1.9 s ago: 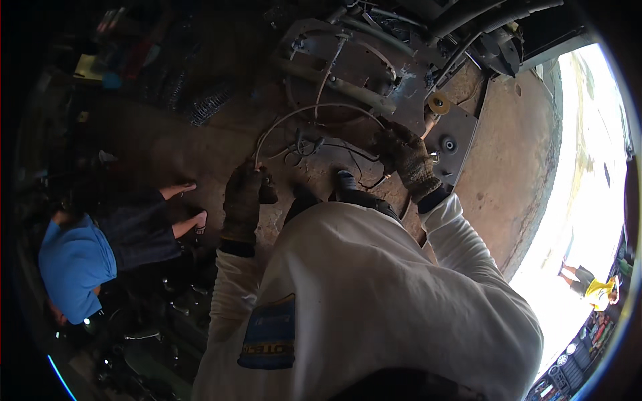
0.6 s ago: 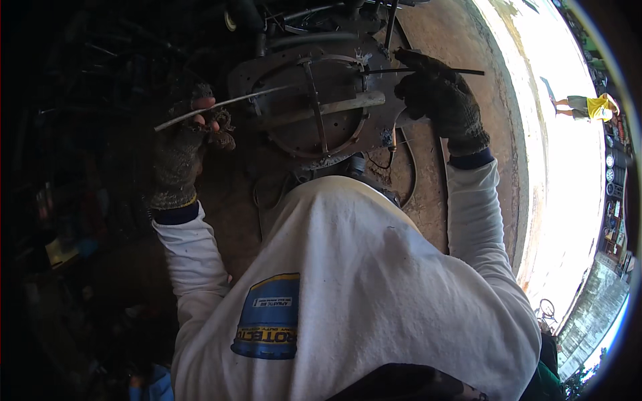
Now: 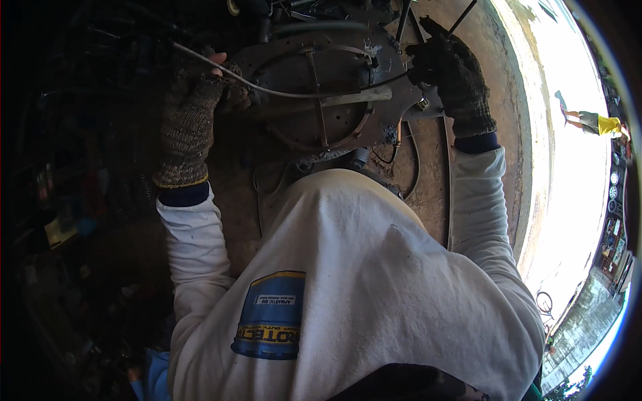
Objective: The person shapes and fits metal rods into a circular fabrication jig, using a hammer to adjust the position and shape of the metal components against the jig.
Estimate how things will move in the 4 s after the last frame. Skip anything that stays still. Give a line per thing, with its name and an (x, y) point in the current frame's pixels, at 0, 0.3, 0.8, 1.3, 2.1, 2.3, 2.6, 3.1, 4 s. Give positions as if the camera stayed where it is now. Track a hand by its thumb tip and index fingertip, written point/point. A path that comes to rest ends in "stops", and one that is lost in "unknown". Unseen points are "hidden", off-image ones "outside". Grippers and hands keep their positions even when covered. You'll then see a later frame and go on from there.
thin curved metal rod: (321, 95) (376, 63) (391, 88) (400, 151) (393, 177) (396, 168) (370, 160) (361, 156) (350, 135)
left hand: (218, 78)/(221, 64) (244, 116)/(237, 90) (253, 126)/(246, 99) (251, 127)/(246, 101) (299, 159)/(294, 141) (298, 155)/(295, 140) (294, 138)/(285, 127) (295, 140)/(287, 122) (298, 118)/(291, 98)
right hand: (444, 42)/(422, 29) (472, 54)/(459, 43) (465, 90)/(460, 78) (462, 113)/(454, 103) (468, 113)/(454, 103) (465, 109)/(451, 99) (434, 102)/(427, 100) (422, 95)/(417, 92) (411, 91)/(418, 76)

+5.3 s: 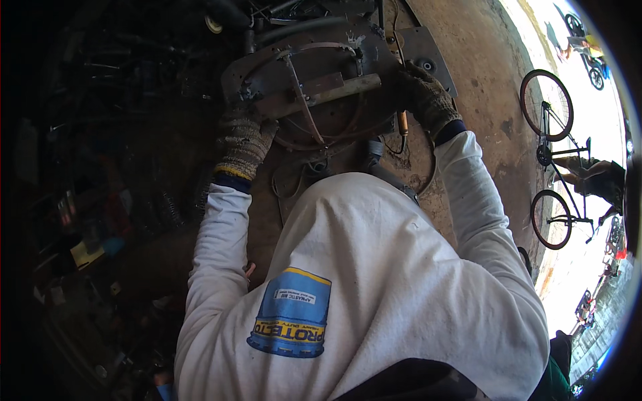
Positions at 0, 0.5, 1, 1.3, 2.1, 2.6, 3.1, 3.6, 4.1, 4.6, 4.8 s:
thin curved metal rod: (343, 135) (351, 131) (349, 135) (350, 134) (350, 126) (354, 122) (354, 121) (354, 114) (369, 120) (454, 149) (422, 156)
left hand: (276, 124)/(255, 105) (266, 124)/(241, 110) (257, 123)/(253, 121) (256, 122)/(251, 120) (254, 119)/(252, 117) (245, 113)/(251, 110) (246, 113)/(252, 109) (246, 111)/(254, 108) stops
right hand: (407, 73)/(401, 66) (398, 72)/(401, 61) (378, 88)/(387, 77) (377, 88)/(386, 76) (381, 85)/(383, 64) (393, 87)/(403, 77) (386, 89)/(381, 94) (384, 85)/(378, 87) (399, 84)/(390, 81) (468, 100)/(466, 91) (450, 108)/(445, 102)

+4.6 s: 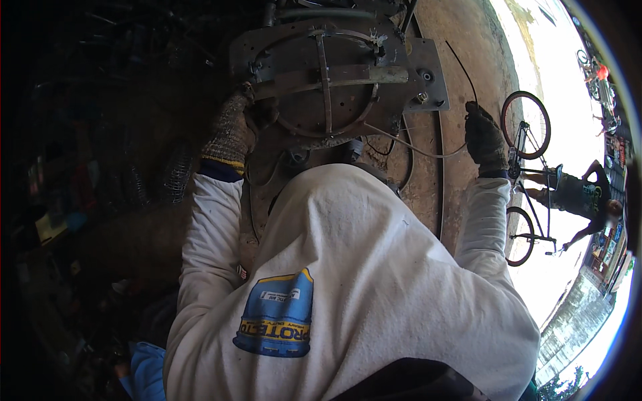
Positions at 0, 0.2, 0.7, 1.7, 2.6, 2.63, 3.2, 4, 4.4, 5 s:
thin curved metal rod: (443, 156) (413, 159) (350, 151) (337, 136) (341, 133) (341, 133) (334, 136) (313, 127) (328, 123) (330, 123)
left hand: (245, 86)/(252, 85) (244, 83)/(252, 83) (256, 89)/(253, 80) (248, 82)/(249, 80) (281, 108)/(260, 81) (286, 106)/(262, 80) (286, 104)/(254, 80) (276, 105)/(244, 77) (283, 100)/(254, 70) unknown
right hand: (465, 115)/(463, 105) (447, 119)/(442, 113) (397, 127)/(393, 117) (378, 107)/(375, 101) (378, 101)/(374, 95) (379, 100)/(375, 95) (374, 100)/(369, 87) (368, 111)/(377, 93) (371, 96)/(369, 89) (370, 94)/(367, 88)

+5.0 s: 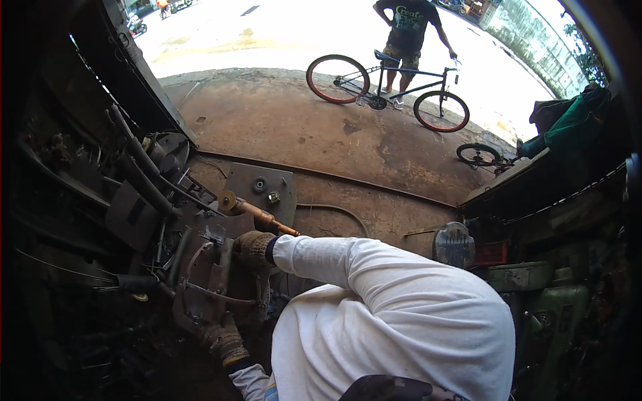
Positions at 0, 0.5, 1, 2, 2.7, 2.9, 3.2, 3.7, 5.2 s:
thin curved metal rod: (258, 293) hidden hidden (261, 308) (272, 298) (272, 299) (269, 300) hidden (255, 315)
hammer with a long pale handle: (223, 276) (223, 276) (223, 276) (223, 276) (223, 276) (223, 276) (223, 276) (223, 276) (232, 354)
right hand: (245, 257)/(242, 254) (241, 269)/(235, 266) (235, 277)/(232, 277) (246, 258)/(242, 252) (254, 234)/(253, 225) (300, 141)/(302, 126) (248, 207)/(224, 200) (224, 341)/(211, 341) (216, 338)/(212, 333)

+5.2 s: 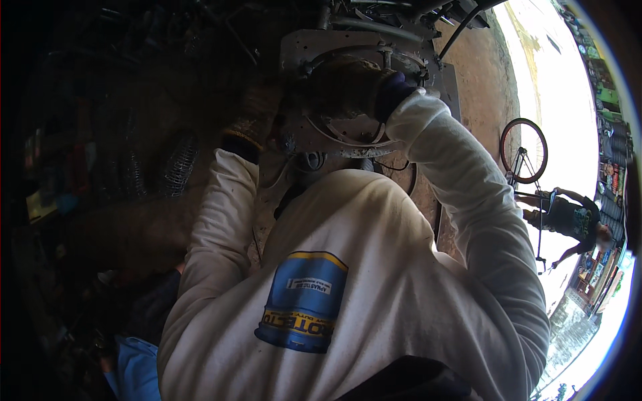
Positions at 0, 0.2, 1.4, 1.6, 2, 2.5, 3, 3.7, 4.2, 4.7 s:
thin curved metal rod: (346, 142) (353, 143) (349, 145) (350, 146) (350, 146) (343, 140) (338, 132) (337, 140) stops
hammer with a long pale handle: (286, 130) (292, 127) (376, 103) stops
left hand: (260, 78)/(269, 67) (292, 80)/(303, 78) (283, 70)/(279, 71) (288, 70)/(285, 70) (292, 69)/(290, 70) (283, 65)/(283, 68) (284, 67)/(283, 67) (295, 82)/(300, 75) (311, 75)/(309, 74) (310, 73)/(304, 67)
right hand: (304, 103)/(302, 92) (313, 101)/(315, 93) (409, 110)/(423, 103) (408, 113)/(421, 104) (410, 112)/(419, 104) (407, 108)/(423, 99) (345, 143)/(382, 112) (346, 152)/(380, 131) (345, 152)/(371, 132) (346, 153)/(371, 130)

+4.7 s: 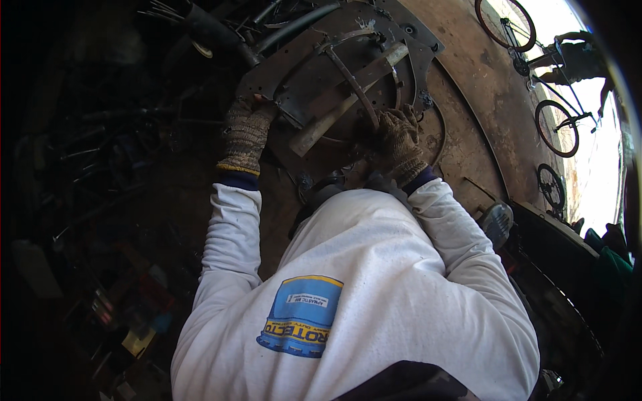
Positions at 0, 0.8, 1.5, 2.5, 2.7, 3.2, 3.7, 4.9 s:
thin curved metal rod: (343, 141) (357, 139) (360, 131) (391, 116) (392, 116) (405, 110) (408, 101) (401, 93)
left hand: (275, 104)/(267, 101) (267, 110)/(254, 105) (271, 108)/(253, 103) (378, 140)/(349, 129) (380, 141)/(346, 130) (386, 140)/(350, 127) (386, 137)/(348, 125) unknown
right hand: (358, 147)/(364, 111) (396, 62)/(401, 59) (403, 53)/(399, 46) (405, 53)/(397, 50) (404, 52)/(392, 39) (400, 47)/(380, 11) (405, 52)/(361, 24) (379, 49)/(349, 41)

